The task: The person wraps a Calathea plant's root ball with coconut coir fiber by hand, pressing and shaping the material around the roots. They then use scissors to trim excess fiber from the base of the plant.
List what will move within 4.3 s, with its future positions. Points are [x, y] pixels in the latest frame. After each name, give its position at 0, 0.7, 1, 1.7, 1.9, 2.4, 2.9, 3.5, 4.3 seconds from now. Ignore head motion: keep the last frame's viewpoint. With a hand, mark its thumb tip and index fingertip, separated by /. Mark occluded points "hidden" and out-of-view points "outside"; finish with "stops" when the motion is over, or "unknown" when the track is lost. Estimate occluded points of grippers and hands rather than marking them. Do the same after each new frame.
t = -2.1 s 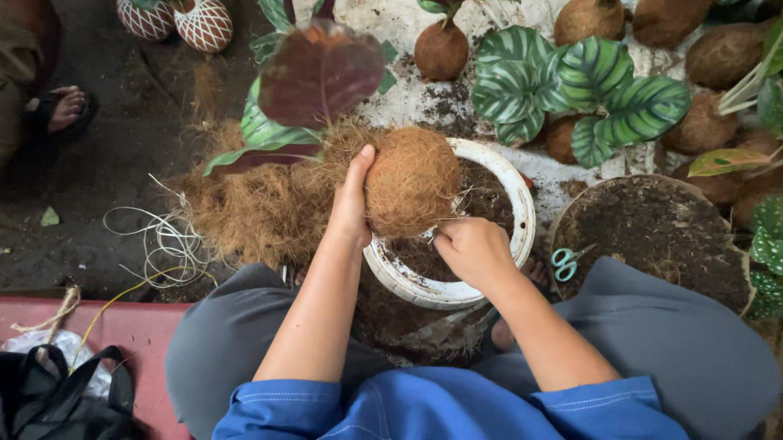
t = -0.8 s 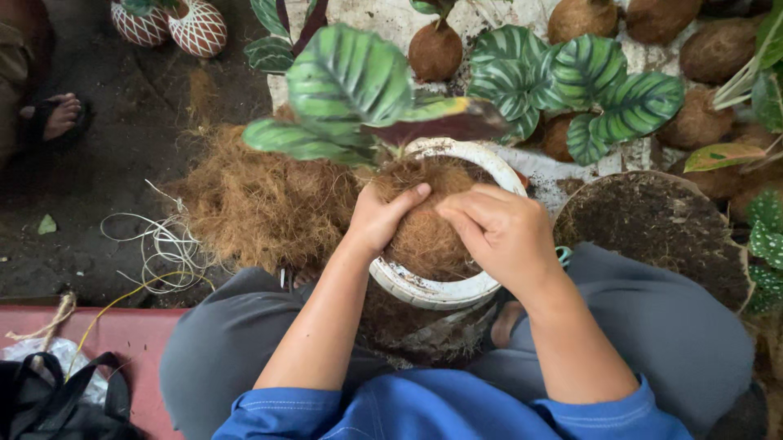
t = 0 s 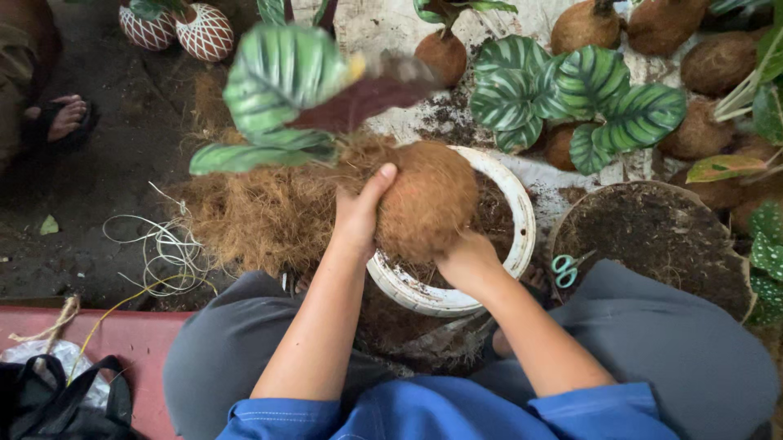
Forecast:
Calathea plant with coir-wrapped root ball: [420, 193] [426, 219] [434, 229] [409, 188] [415, 191] [422, 200] [435, 239] [432, 214] [422, 199]
left hand: [389, 169]/[373, 152] [428, 197]/[417, 177] [429, 216]/[414, 170] [387, 161]/[377, 149] [401, 167]/[384, 155] [418, 178]/[407, 167] [434, 222]/[434, 193] [405, 185]/[394, 160] [411, 172]/[407, 166]
right hand: [434, 249]/[430, 240] [448, 222]/[446, 215] [470, 193]/[469, 183] [414, 284]/[414, 279] [417, 267]/[414, 265] [434, 228]/[432, 221] [457, 183]/[458, 172] [447, 213]/[451, 195] [428, 262]/[431, 258]

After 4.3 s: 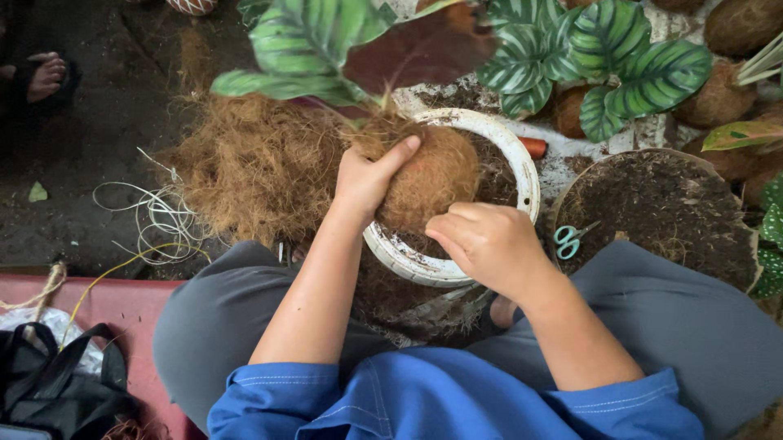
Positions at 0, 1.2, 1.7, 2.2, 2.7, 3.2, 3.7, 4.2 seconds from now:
Calathea plant with coir-wrapped root ball: [423, 171] [429, 184] [415, 161] [426, 198] [427, 227] [441, 218] [438, 203] [438, 172]
left hand: [413, 142]/[408, 136] [407, 151]/[407, 134] [387, 128]/[386, 130] [425, 170]/[426, 153] [438, 217]/[433, 177] [435, 214]/[432, 190] [413, 188]/[387, 170] [419, 198]/[399, 178]
right hand: [429, 235]/[433, 231] [447, 199]/[445, 183] [440, 239]/[440, 236] [464, 175]/[464, 171] [468, 180]/[462, 167] [476, 176]/[464, 161] [469, 162]/[458, 156] [483, 143]/[475, 135]

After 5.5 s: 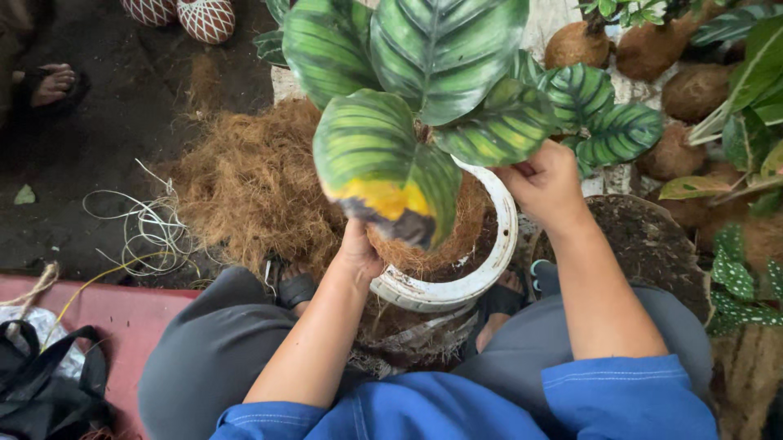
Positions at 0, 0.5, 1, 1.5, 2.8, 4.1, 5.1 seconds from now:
Calathea plant with coir-wrapped root ball: [422, 208] [420, 204] [395, 189] [397, 186] [417, 216] [396, 191] [400, 208]
left hand: [361, 199]/[398, 192] [358, 193]/[389, 190] [342, 190]/[375, 171] [358, 191]/[371, 171] [360, 192]/[394, 195] [327, 198]/[374, 179] [368, 203]/[387, 189]
right hand: [495, 167]/[491, 149] [456, 164]/[450, 149] [415, 261]/[417, 260] [405, 281]/[400, 280] [454, 172]/[438, 170] [443, 216]/[438, 208] [399, 235]/[395, 222]

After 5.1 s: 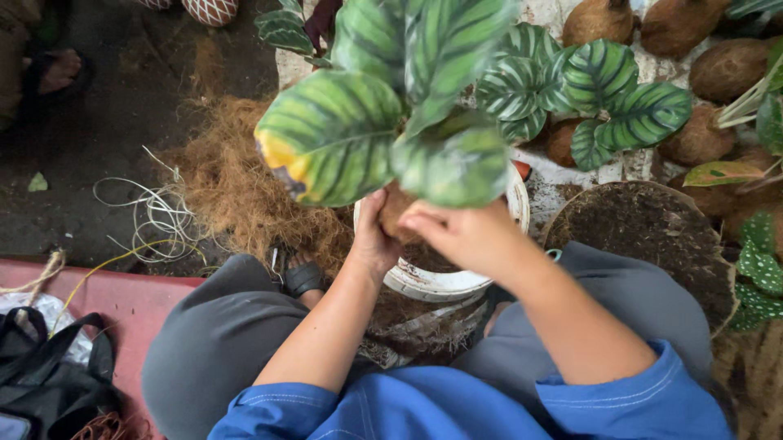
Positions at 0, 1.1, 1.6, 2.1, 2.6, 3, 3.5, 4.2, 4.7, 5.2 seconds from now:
Calathea plant with coir-wrapped root ball: [414, 196] [430, 198] [406, 196] [413, 197] [401, 164] [419, 169] [426, 203] [433, 215] [422, 216] [403, 205]
left hand: [380, 191]/[399, 175] [361, 178]/[395, 177] [351, 201]/[375, 191] [352, 215]/[391, 184] [365, 189]/[368, 163] [383, 190]/[396, 180] [392, 208]/[391, 176] [389, 215]/[374, 196] [364, 204]/[386, 190] [340, 188]/[372, 181]
right hand: [412, 224]/[407, 211] [488, 166]/[483, 170] [489, 152]/[496, 158] [466, 167]/[468, 171] [424, 235]/[427, 235] [401, 251]/[408, 243] [449, 193]/[461, 176] [471, 166]/[457, 165] [467, 161]/[463, 168] [491, 153]/[505, 154]

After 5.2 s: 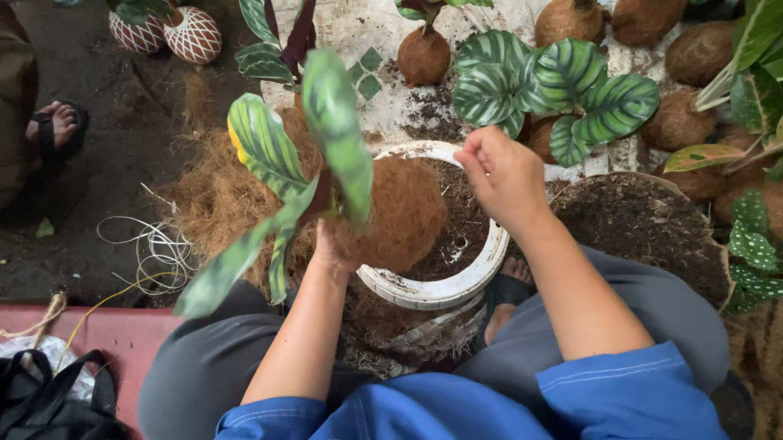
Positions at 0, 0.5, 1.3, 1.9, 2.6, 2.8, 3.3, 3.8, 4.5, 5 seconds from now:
Calathea plant with coir-wrapped root ball: [389, 210] [393, 211] [381, 175] [409, 196] [415, 225] [412, 224] [410, 194] [404, 207] [391, 184] [390, 185]
left hand: [325, 199]/[357, 189] [326, 194]/[379, 187] [325, 193]/[360, 170] [353, 182]/[366, 172] [353, 212]/[388, 206] [349, 199]/[382, 194] [369, 197]/[368, 168] [347, 210]/[375, 189] [339, 199]/[374, 181] [351, 192]/[353, 180]
right hand: [460, 153]/[474, 152] [433, 163]/[437, 168] [419, 227]/[418, 223] [418, 248]/[420, 243] [442, 169]/[433, 161] [444, 165]/[428, 159] [455, 163]/[450, 169] [461, 161]/[470, 165] [415, 236]/[413, 227] [375, 268]/[379, 267]

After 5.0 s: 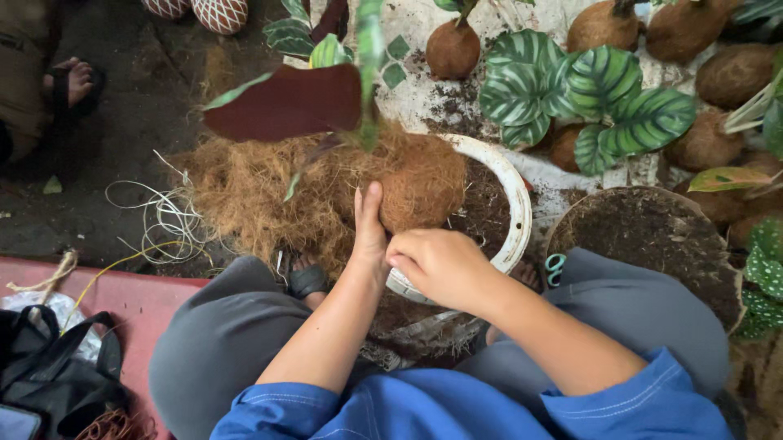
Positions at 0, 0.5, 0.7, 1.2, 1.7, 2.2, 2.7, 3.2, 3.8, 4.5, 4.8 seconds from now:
Calathea plant with coir-wrapped root ball: [412, 177] [422, 193] [433, 206] [434, 210] [405, 180] [424, 198] [434, 217] [436, 224] [448, 216] [438, 206] [436, 219]
left hand: [373, 181]/[374, 169] [390, 185]/[383, 158] [397, 199]/[399, 162] [371, 214]/[416, 196] [359, 183]/[390, 170] [394, 191]/[389, 163] [385, 213]/[411, 190] [400, 193]/[402, 172] [394, 176]/[420, 169] [395, 172]/[409, 164] [385, 182]/[401, 183]
right hand: [396, 260]/[399, 259] [436, 187]/[430, 191] [469, 176]/[472, 167] [477, 177]/[474, 181] [428, 248]/[431, 252] [432, 218]/[439, 213] [479, 167]/[486, 168] [476, 175]/[450, 177] [475, 169]/[453, 168] [480, 160]/[458, 159] [473, 165]/[444, 172]

